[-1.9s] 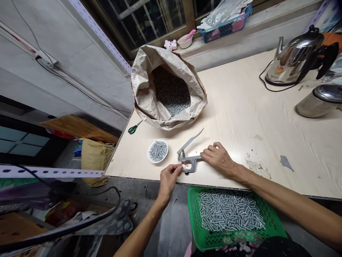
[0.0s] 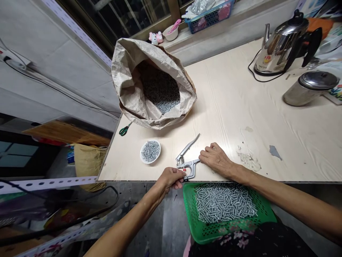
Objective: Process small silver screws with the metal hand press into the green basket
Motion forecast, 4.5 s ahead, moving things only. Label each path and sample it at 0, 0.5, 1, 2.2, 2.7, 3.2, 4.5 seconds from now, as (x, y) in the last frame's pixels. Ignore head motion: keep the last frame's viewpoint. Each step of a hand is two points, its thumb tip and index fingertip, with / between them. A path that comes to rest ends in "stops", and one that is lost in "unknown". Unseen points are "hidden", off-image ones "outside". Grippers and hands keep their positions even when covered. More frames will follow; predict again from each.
metal hand press: (189, 163) (190, 162) (189, 163) (190, 153) (187, 160) (187, 160) (185, 158)
left hand: (190, 172)/(184, 177) (190, 172)/(186, 176) (189, 172)/(185, 177) (200, 160)/(199, 149) (212, 174)/(209, 160) (183, 167)/(181, 171) (151, 152)/(152, 156)
right hand: (202, 156)/(204, 161) (202, 168)/(194, 148) (202, 163)/(194, 147) (204, 157)/(199, 144) (198, 135)/(199, 138) (199, 158)/(201, 159) (198, 156)/(200, 158)

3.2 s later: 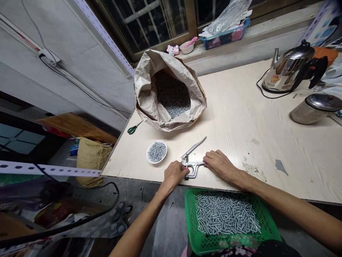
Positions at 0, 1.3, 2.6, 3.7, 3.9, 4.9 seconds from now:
metal hand press: (192, 164) (190, 161) (191, 162) (192, 168) (192, 168) (200, 162)
small silver screw: hidden hidden (181, 168) (187, 176) (187, 177) hidden
left hand: (187, 170)/(185, 174) (158, 152)/(158, 156) (182, 169)/(182, 171) (192, 177)/(185, 181) (193, 177)/(185, 181) (208, 167)/(206, 159)
right hand: (205, 164)/(206, 165) (203, 161)/(205, 163) (205, 159)/(206, 163) (209, 171)/(197, 147) (208, 169)/(200, 150) (211, 164)/(210, 160)

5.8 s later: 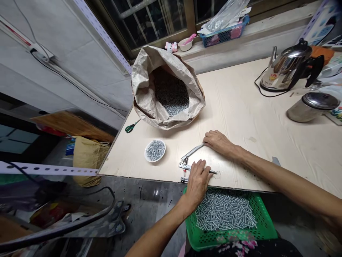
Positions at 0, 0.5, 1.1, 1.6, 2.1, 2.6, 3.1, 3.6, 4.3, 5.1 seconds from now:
metal hand press: (188, 166) (191, 169) (190, 169) (190, 168) (190, 169) (189, 169) (190, 169) (191, 170) (196, 163) (196, 159)
left hand: (211, 175)/(212, 169) (184, 172)/(181, 177) (158, 148)/(159, 149) (157, 145)/(160, 147) (183, 169)/(182, 171) (183, 174)/(180, 178) (184, 176)/(181, 180) (184, 176)/(182, 179) (205, 177)/(207, 159) (197, 155)/(194, 149)
right hand: (205, 143)/(205, 145) (206, 144)/(208, 147) (207, 144)/(207, 149) (206, 144)/(207, 149) (209, 143)/(210, 147) (209, 143)/(210, 147) (206, 166)/(206, 149) (209, 178)/(207, 152) (210, 176)/(208, 161) (211, 162)/(205, 146)

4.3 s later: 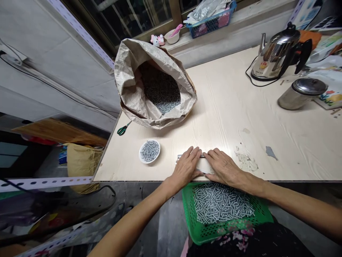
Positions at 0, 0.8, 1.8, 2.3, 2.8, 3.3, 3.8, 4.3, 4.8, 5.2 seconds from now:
metal hand press: (191, 161) (191, 157) (184, 158) (180, 158) (182, 163) stops
left hand: (202, 173)/(202, 156) (192, 153)/(189, 146) (173, 167)/(170, 174) (208, 171)/(202, 155) (173, 159)/(175, 153) (148, 150)/(149, 152) (150, 151)/(149, 152) (148, 152)/(151, 151) (178, 167)/(178, 167) (181, 168)/(180, 171)
right hand: (207, 171)/(203, 157) (206, 158)/(200, 142) (200, 155)/(201, 160) (196, 143)/(194, 145) (194, 147)/(192, 147) (196, 162)/(194, 162) (196, 162)/(194, 162) (196, 161)/(196, 162) (197, 158)/(199, 162) (199, 159)/(197, 162)

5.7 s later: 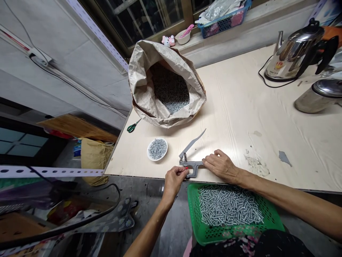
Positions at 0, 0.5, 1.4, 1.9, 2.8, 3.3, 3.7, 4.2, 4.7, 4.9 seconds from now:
metal hand press: (191, 163) (192, 165) (194, 164) (193, 164) (199, 157) (191, 162) (193, 165) (192, 156) stops
left hand: (189, 169)/(187, 170) (188, 171)/(187, 175) (189, 171)/(187, 176) (188, 171)/(184, 176) (204, 160)/(203, 158) (215, 174)/(214, 161) (193, 170)/(191, 168) (186, 170)/(185, 174) (158, 150)/(160, 152) (158, 151)/(160, 153)
right hand: (207, 162)/(203, 164) (205, 161)/(207, 165) (210, 170)/(200, 144) (207, 165)/(204, 152) (207, 158)/(209, 156) (205, 143)/(204, 145) (206, 159)/(206, 157) (205, 154)/(208, 156) stops

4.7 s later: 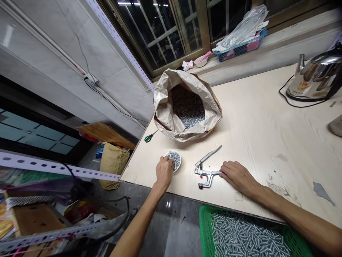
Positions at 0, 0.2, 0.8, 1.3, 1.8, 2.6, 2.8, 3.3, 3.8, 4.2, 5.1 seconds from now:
metal hand press: (206, 173) (206, 172) (206, 172) (206, 174) (206, 175) (206, 180) (206, 180) (213, 173) (213, 173) (203, 180) (202, 179)
small silver screw: hidden hidden (180, 164) (198, 178) (200, 181) (200, 189) (200, 188) hidden hidden hidden hidden
left hand: (172, 161)/(174, 164) (173, 163)/(175, 165) (182, 165)/(182, 165) (201, 179)/(199, 179) (204, 182)/(200, 184) (204, 187)/(201, 191) (202, 188)/(199, 193) (220, 180)/(220, 166) (220, 177)/(219, 171) (229, 195)/(231, 187) (192, 180)/(189, 179)
right hand: (221, 172)/(224, 175) (221, 172)/(224, 175) (221, 172)/(224, 175) (222, 173)/(224, 177) (221, 173)/(225, 178) (222, 185)/(213, 162) (221, 184)/(217, 166) (225, 180)/(222, 170) (222, 176)/(222, 169) (221, 160)/(222, 161) (221, 157)/(222, 160)

